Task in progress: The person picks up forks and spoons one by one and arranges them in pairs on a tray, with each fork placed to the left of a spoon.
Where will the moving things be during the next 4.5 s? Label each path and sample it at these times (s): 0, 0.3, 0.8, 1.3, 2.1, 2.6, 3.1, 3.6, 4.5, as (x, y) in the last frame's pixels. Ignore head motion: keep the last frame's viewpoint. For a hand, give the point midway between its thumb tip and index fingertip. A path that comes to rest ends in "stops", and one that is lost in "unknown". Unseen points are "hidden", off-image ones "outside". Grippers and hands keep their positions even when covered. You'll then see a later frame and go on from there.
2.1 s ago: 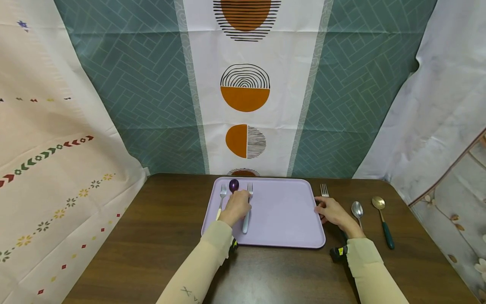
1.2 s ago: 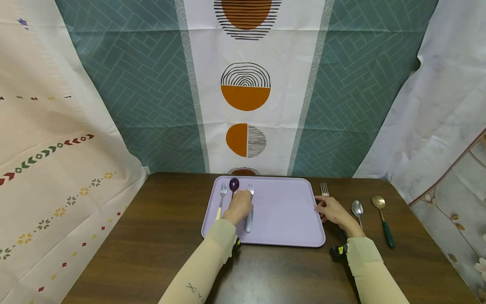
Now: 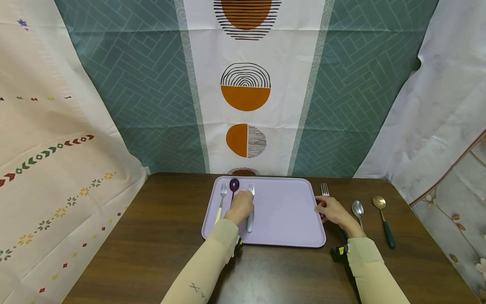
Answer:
left hand: (248, 205) (248, 205) (248, 205) (246, 203) (233, 193) (220, 189) (210, 190) (210, 195) (210, 203)

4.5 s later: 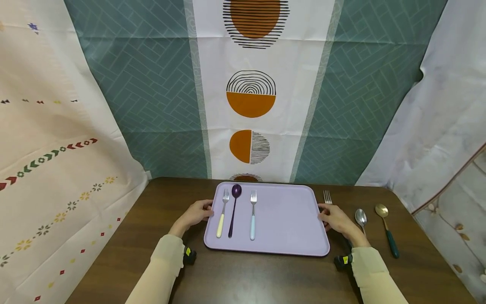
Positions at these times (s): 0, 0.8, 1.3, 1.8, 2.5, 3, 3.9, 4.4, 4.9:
right hand: (317, 212) (316, 212) (328, 203) (334, 206) (333, 211) (333, 212) (346, 212) (359, 217) (364, 229)

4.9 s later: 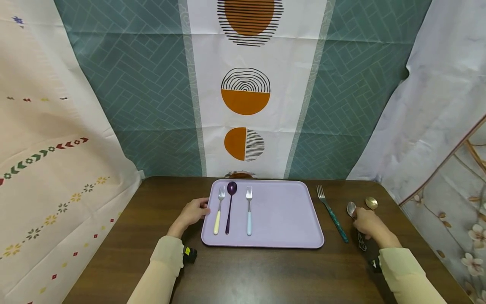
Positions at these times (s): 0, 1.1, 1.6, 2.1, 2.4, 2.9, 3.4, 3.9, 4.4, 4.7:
ornate silver spoon: (358, 225) (358, 225) (345, 214) (327, 209) (311, 206) (297, 206) (291, 207) (283, 207) (276, 207) (272, 208)
right hand: (356, 221) (357, 219) (342, 206) (323, 202) (307, 201) (294, 200) (287, 202) (278, 203) (273, 202) (269, 203)

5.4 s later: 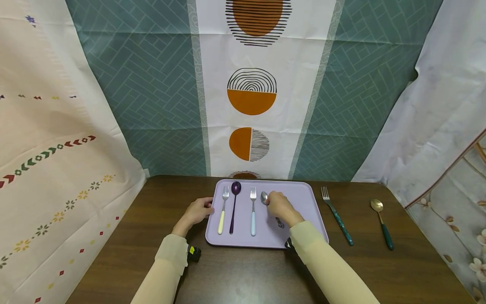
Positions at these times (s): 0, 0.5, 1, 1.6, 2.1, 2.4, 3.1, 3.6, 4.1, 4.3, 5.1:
right hand: (268, 206) (266, 209) (264, 211) (263, 210) (263, 210) (264, 208) (277, 198) (291, 192) (305, 194) (313, 194) (330, 203)

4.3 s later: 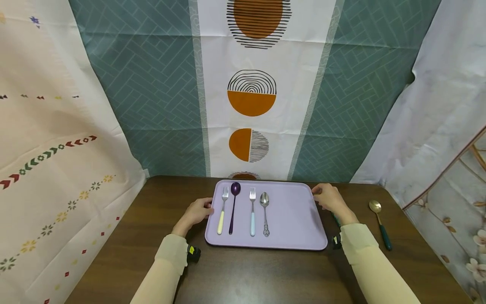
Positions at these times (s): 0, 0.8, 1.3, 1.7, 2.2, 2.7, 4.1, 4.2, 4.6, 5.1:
fork with teal marbled handle: (335, 217) (335, 217) (335, 215) (335, 216) (335, 216) (335, 216) (317, 212) (315, 211) (307, 210) (302, 211)
right hand: (312, 195) (329, 204) (330, 206) (331, 208) (330, 208) (330, 208) (311, 199) (309, 200) (302, 201) (296, 202)

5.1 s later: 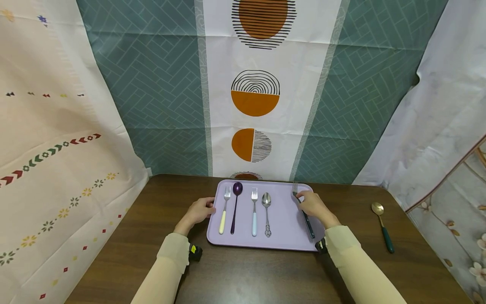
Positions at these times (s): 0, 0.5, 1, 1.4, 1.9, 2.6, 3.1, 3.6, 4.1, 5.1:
fork with teal marbled handle: (305, 211) (301, 212) (295, 211) (292, 210) (289, 211) stops
right hand: (298, 202) (295, 202) (291, 203) (287, 204) (284, 204) (284, 207) (284, 209) (283, 203) (286, 201) (314, 201)

